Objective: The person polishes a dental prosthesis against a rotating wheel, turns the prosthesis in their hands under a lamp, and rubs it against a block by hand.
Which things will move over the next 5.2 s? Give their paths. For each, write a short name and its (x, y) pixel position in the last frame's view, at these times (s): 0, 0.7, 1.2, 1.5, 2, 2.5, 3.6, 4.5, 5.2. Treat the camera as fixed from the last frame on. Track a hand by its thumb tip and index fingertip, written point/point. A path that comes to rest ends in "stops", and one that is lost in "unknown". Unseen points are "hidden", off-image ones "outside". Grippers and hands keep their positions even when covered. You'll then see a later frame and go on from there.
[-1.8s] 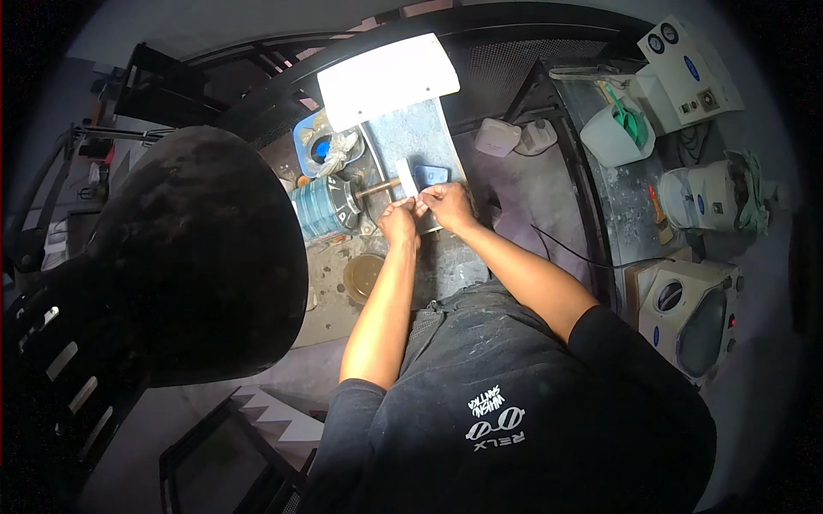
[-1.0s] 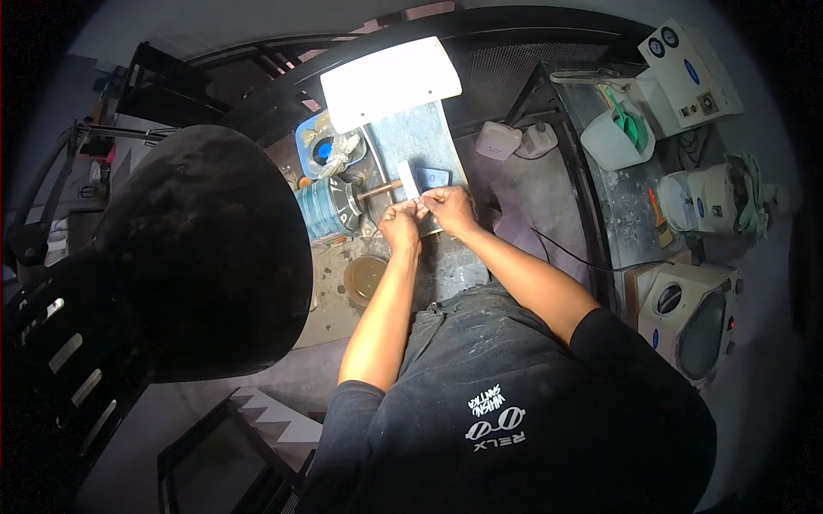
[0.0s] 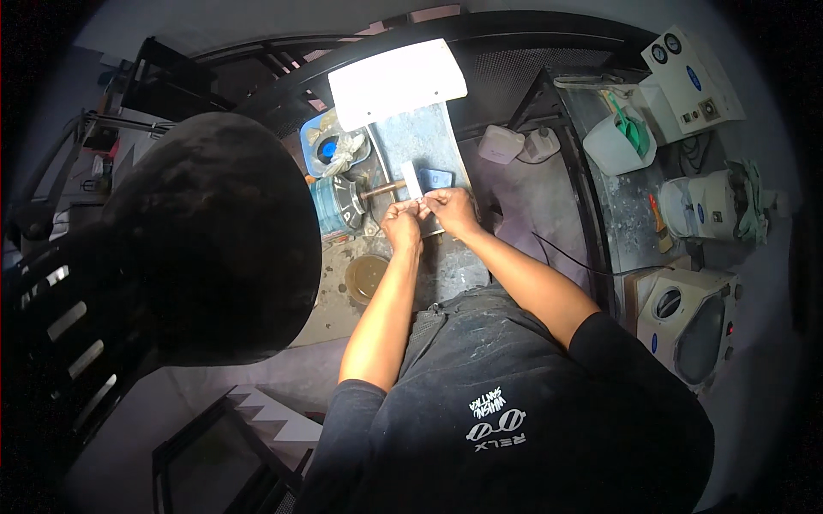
small pink dental prosthesis: (420, 203) (421, 203) (420, 203) (406, 212) (392, 226) (397, 226) (420, 209) (419, 204) (413, 204)
left hand: (410, 202)/(411, 199) (412, 198)/(413, 197) (411, 199)/(412, 197) (395, 208)/(396, 207) (378, 227)/(378, 225) (388, 226)/(387, 220) (411, 205)/(414, 204) (412, 201)/(414, 199) (406, 199)/(410, 198)
right hand: (425, 196)/(423, 195) (426, 194)/(424, 195) (425, 195)/(424, 196) (413, 207)/(409, 207) (404, 222)/(403, 216) (410, 222)/(407, 216) (424, 205)/(422, 207) (424, 197)/(421, 199) (419, 200)/(418, 204)

